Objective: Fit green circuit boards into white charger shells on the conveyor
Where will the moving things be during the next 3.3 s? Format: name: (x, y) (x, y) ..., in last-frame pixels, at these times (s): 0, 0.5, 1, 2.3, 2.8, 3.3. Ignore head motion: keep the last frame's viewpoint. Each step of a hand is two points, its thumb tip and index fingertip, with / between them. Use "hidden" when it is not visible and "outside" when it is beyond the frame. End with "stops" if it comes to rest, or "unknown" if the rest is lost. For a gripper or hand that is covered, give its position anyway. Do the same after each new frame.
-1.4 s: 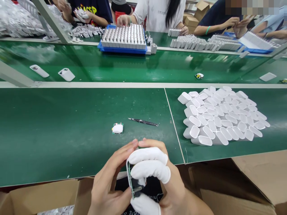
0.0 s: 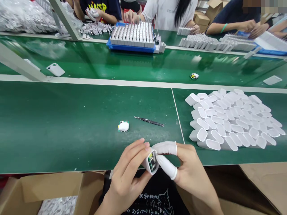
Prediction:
white charger shell: (150, 162) (149, 158) (145, 148) (133, 135) (129, 153) (131, 173)
green circuit board: (153, 162) (152, 158) (148, 147) hidden (129, 152) hidden
left hand: (149, 160)/(150, 149) (146, 156)/(151, 147) (146, 149)/(145, 137) (124, 140)/(121, 128) (82, 154)/(79, 144) (142, 178)/(134, 150)
right hand: (155, 155)/(149, 155) (154, 155)/(149, 159) (149, 149)/(145, 141) (141, 140)/(139, 131) (134, 166)/(127, 158) (134, 155)/(127, 153)

